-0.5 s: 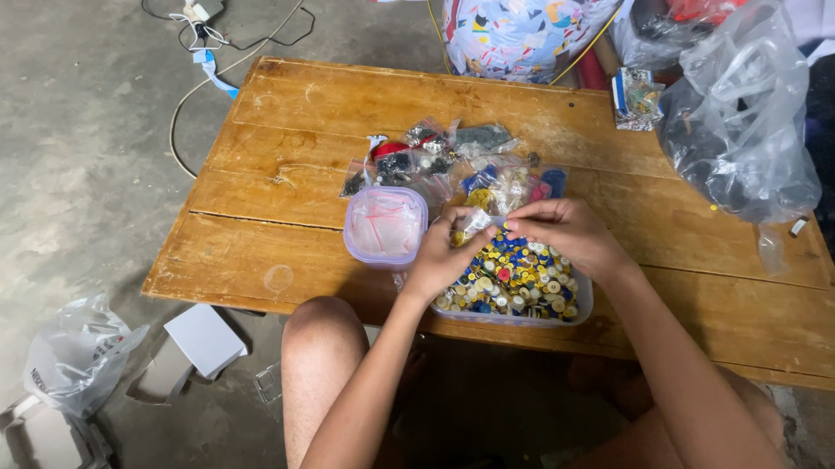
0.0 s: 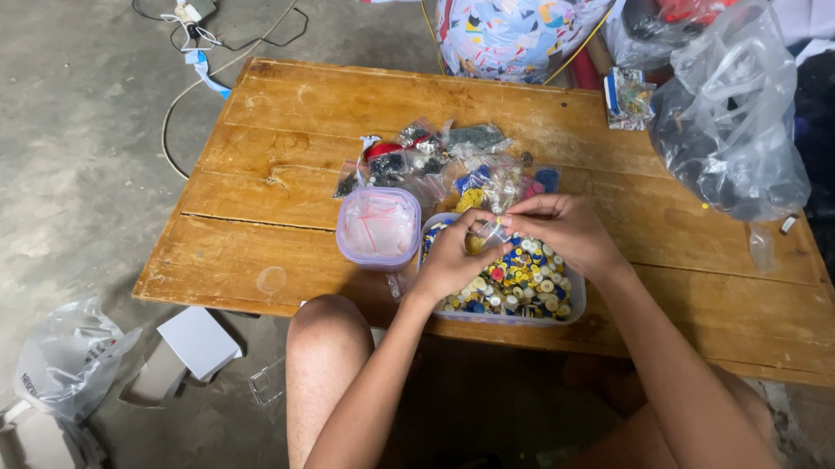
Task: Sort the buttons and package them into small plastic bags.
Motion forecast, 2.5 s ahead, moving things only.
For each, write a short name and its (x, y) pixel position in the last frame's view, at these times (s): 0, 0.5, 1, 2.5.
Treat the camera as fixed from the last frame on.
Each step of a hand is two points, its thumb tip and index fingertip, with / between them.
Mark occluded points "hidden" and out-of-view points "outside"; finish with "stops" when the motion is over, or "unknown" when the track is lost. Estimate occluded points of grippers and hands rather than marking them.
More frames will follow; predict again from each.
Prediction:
small clear plastic zip bag: (485, 233) (484, 232) (441, 213) (450, 206)
left hand: (507, 246)/(496, 219) (507, 247)/(494, 218) (459, 193)/(466, 190) (453, 185)/(468, 197)
right hand: (506, 224)/(506, 212) (499, 227)/(503, 216) (512, 245)/(508, 234) (486, 264)/(486, 256)

